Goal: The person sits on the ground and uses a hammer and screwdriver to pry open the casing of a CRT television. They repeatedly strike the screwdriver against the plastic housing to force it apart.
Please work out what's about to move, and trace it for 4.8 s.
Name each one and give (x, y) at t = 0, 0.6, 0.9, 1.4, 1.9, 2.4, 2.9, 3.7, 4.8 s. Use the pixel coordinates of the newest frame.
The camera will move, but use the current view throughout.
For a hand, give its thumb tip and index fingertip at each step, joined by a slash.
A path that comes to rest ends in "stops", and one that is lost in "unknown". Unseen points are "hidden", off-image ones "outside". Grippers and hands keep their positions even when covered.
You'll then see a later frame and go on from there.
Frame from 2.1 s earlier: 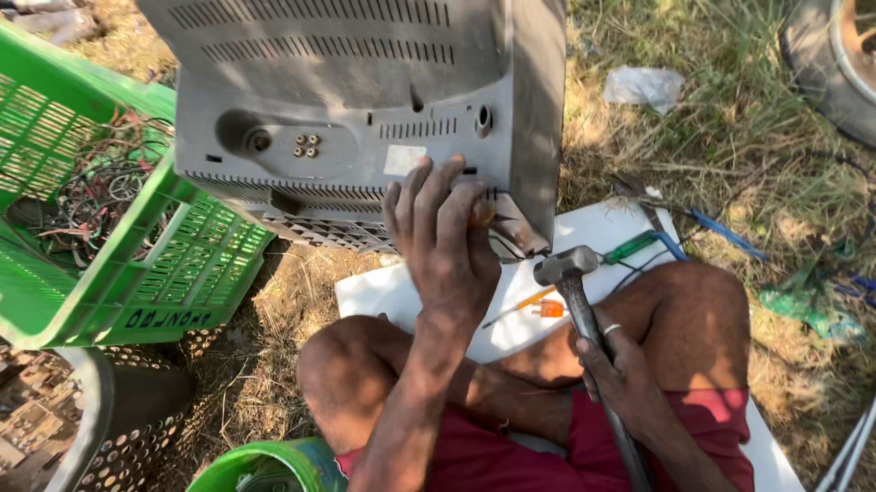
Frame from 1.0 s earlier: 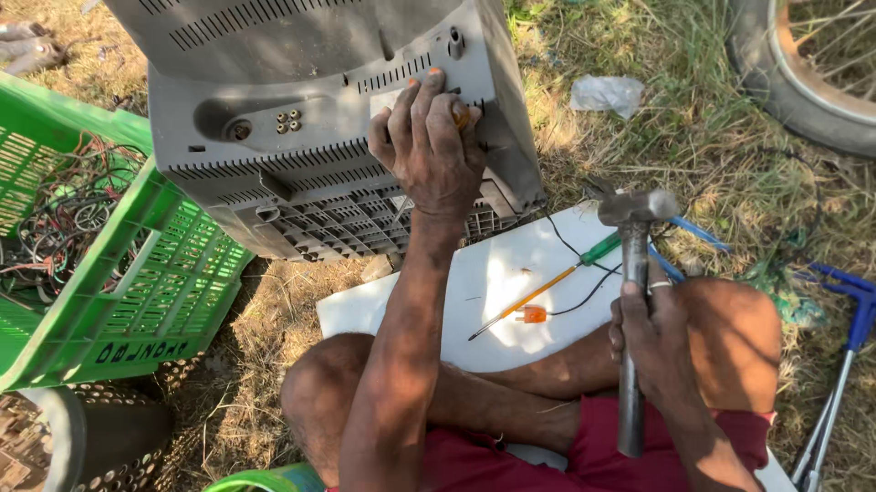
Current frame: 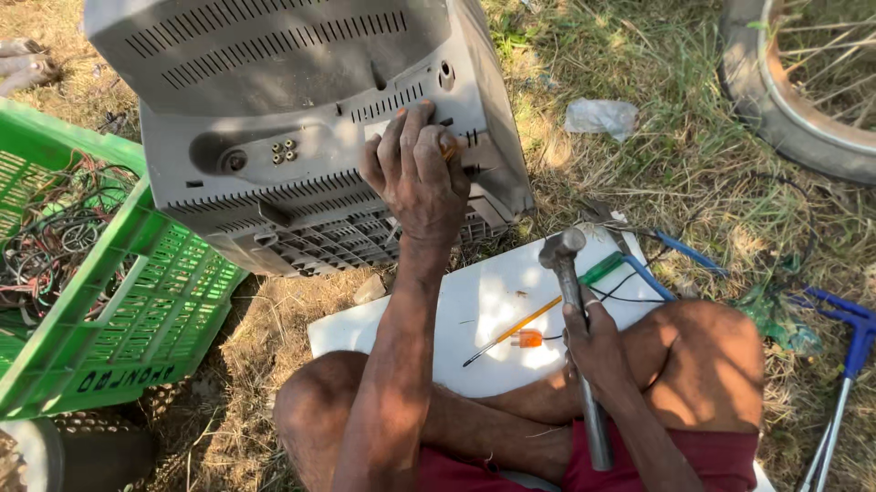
metal hammer: (576, 321) (618, 362) (621, 361) (620, 363) (618, 364) (613, 362) (612, 362) (612, 364) (653, 189)
orange-handled screwdriver: (449, 149) (576, 289) (580, 284) (578, 274) (538, 187) (522, 169) (522, 168) (520, 171) (527, 191)
left hand: (449, 125)/(437, 125) (599, 314)/(630, 309) (586, 309)/(621, 308) (601, 286)/(617, 277) (540, 188)/(549, 171) (517, 180)/(520, 173) (519, 185)/(518, 169) (513, 186)/(519, 172) (512, 202)/(531, 187)
right hand: (562, 299)/(562, 279) (617, 347)/(609, 326) (621, 348)/(612, 328) (620, 345)/(609, 326) (617, 345)/(608, 328) (610, 346)/(601, 330) (611, 346)/(603, 328) (612, 346)/(601, 330) (652, 222)/(654, 168)

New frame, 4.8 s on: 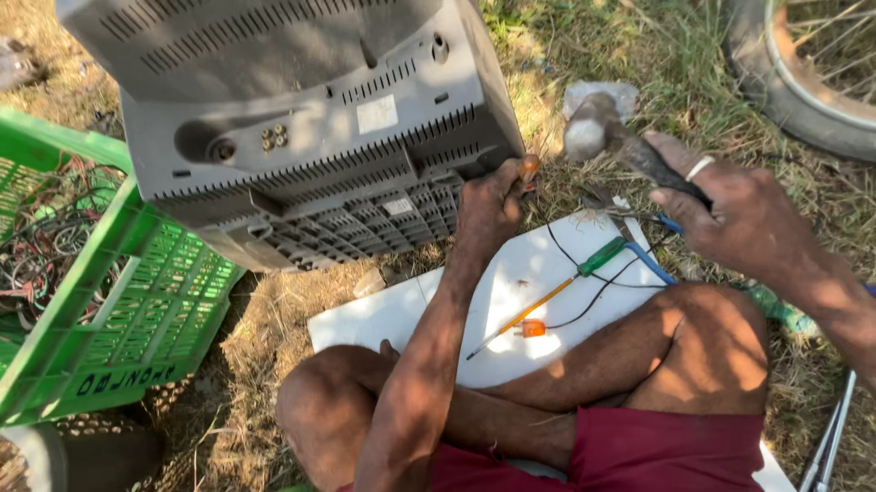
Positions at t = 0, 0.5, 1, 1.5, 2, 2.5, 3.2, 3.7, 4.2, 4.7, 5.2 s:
metal hammer: (657, 167) (646, 271) (647, 306) (645, 310) (640, 309) (638, 312) (634, 314) (636, 314) (641, 307) (658, 206) (634, 290)
orange-handled screwdriver: (526, 174) (523, 189) (528, 174) (529, 175) (532, 177) (531, 177) (531, 179) (533, 179) (533, 179) (538, 179) (510, 200)
left hand: (510, 186)/(530, 169) (519, 187)/(547, 176) (511, 187)/(535, 155) (504, 192)/(541, 173) (512, 189)/(544, 169) (508, 190)/(541, 177) (508, 191)/(543, 173) (509, 191)/(545, 171) (508, 195)/(544, 173) (509, 195)/(542, 172) (506, 206)/(533, 192)
right hand: (656, 200)/(658, 144) (638, 276)/(641, 230) (638, 306)/(635, 271) (636, 309)/(633, 276) (629, 311)/(631, 269) (628, 311)/(632, 273) (625, 311)/(631, 275) (627, 312)/(632, 273) (632, 310)/(636, 276) (657, 230)/(679, 174) (625, 299)/(630, 255)

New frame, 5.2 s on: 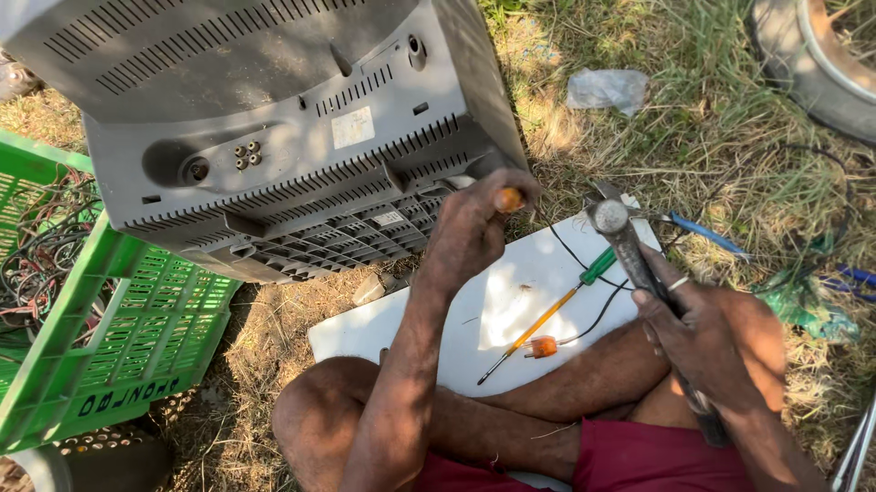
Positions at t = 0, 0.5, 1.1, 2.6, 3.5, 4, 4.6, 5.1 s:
metal hammer: (647, 290) hidden hidden (660, 378) (518, 300) (519, 322) stops
orange-handled screwdriver: (509, 200) (517, 186) (519, 182) (552, 205) (524, 179) (524, 176) stops
left hand: (506, 206)/(534, 191) (500, 200)/(535, 187) (500, 194)/(536, 182) (532, 203)/(559, 189) (503, 196)/(534, 172) (496, 204)/(534, 171) (507, 189)/(540, 154) (501, 201)/(538, 159)
right hand: (637, 300)/(643, 251) (625, 310)/(629, 266) (639, 305)/(645, 256) (662, 260)/(678, 202) (537, 280)/(546, 253) (565, 291)/(559, 278) (571, 290)/(562, 278) (573, 292)/(564, 280)

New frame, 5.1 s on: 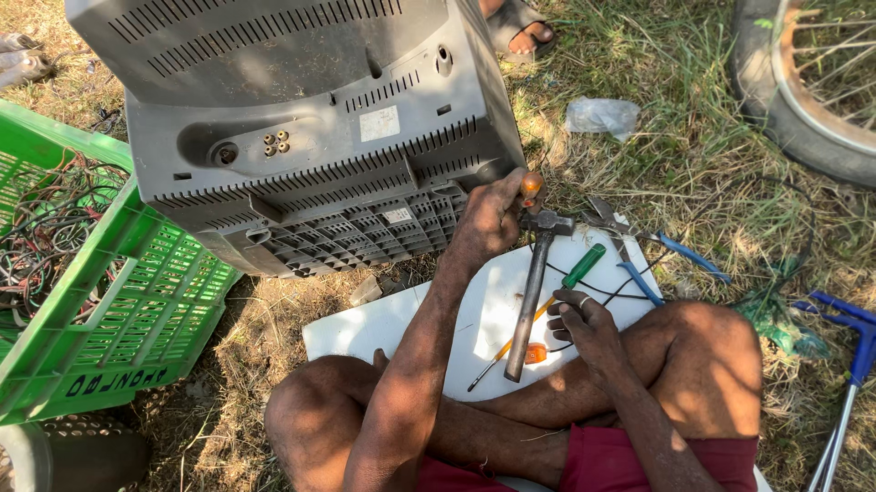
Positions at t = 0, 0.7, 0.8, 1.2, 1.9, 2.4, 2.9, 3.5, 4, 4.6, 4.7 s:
grey CRT television: (309, 126) (309, 126) (309, 126) (309, 126) (309, 126) (309, 126) (309, 126) (309, 126) (331, 122) (333, 94) (314, 89)
orange-handled screwdriver: (530, 187) (539, 178) (539, 179) (545, 190) (570, 293) (573, 271) (561, 255) (509, 236) (454, 274) (509, 228) (522, 208)
left hand: (502, 213)/(538, 174) (518, 192)/(551, 162) (515, 193)/(551, 161) (548, 203)/(561, 192) (534, 243)/(539, 235) (535, 226)/(537, 218) (538, 222)/(550, 217) (508, 234)/(508, 229) (324, 235)/(293, 228) (337, 231)/(273, 236) (391, 245)/(319, 245)
right hand: (563, 307)/(555, 296) (822, 197)/outside (865, 151)/outside (543, 160)/(552, 111) (586, 329)/(587, 302) (583, 284)/(579, 267) (575, 262)/(565, 241) (505, 264)/(491, 260) (455, 284)/(444, 273) (506, 230)/(496, 226) (522, 209)/(512, 202)

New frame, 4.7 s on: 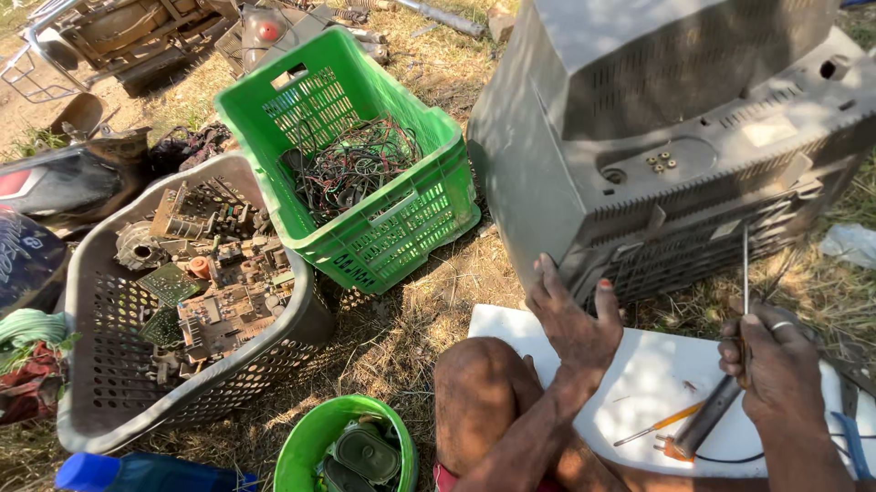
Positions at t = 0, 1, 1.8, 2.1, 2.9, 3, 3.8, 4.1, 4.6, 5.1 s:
grey CRT television: (650, 137) (632, 200) (633, 186) stops
metal hammer: (725, 390) (725, 390) (725, 390) (725, 390) (725, 390) (725, 390) (745, 344) (765, 359) (831, 391) outside
orange-handled screwdriver: (746, 317) (703, 406) (696, 336) (659, 314) hidden hidden (688, 305) stops
left hand: (604, 288)/(544, 260) (604, 323)/(609, 271) (679, 338)/(696, 319) (677, 332)/(681, 322) (640, 317)/(655, 293) (642, 317)/(654, 292) (688, 315)/(706, 299) (683, 315)/(701, 298) stops
right hand: (747, 318)/(735, 307) (706, 432)/(704, 395) (720, 302)/(716, 291) (671, 257)/(673, 250) (622, 289)/(637, 288) (620, 288)/(636, 286) (696, 336)/(755, 344) (735, 329)/(754, 340) (840, 374)/(806, 377) (861, 444)/(864, 429)

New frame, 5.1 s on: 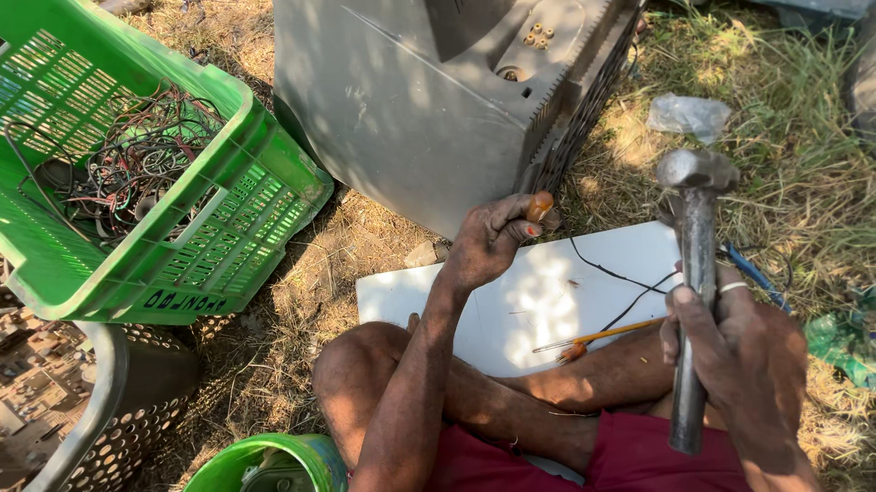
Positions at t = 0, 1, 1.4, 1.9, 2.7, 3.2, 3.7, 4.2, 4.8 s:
grey CRT television: (446, 104) (446, 104) (446, 104) (446, 104) (446, 104) (451, 92) (467, 83) (453, 80) (462, 94)
metal hammer: (695, 267) (752, 194) (753, 174) (655, 236) (725, 287) (722, 305) (669, 313) (654, 301) (689, 322)
orange-handled screwdriver: (538, 209) (536, 202) (541, 209) (533, 213) (544, 296) (466, 219) (489, 287) (513, 235) (633, 374)
left hand: (536, 224)/(548, 200) (538, 212)/(546, 202) (539, 223)/(546, 201) (534, 225)/(538, 205) (568, 347)/(579, 337) (470, 225)/(476, 219) (484, 260)/(491, 256) (554, 251)/(540, 240) (535, 287)/(539, 274)
right hand: (686, 296)/(686, 279) (697, 270)/(718, 239) (754, 291)/(760, 271) (685, 314)/(681, 240) (711, 332)/(707, 287) (712, 338)/(710, 308) (660, 331)/(653, 317) (652, 323)/(647, 316) (683, 342)/(672, 327)

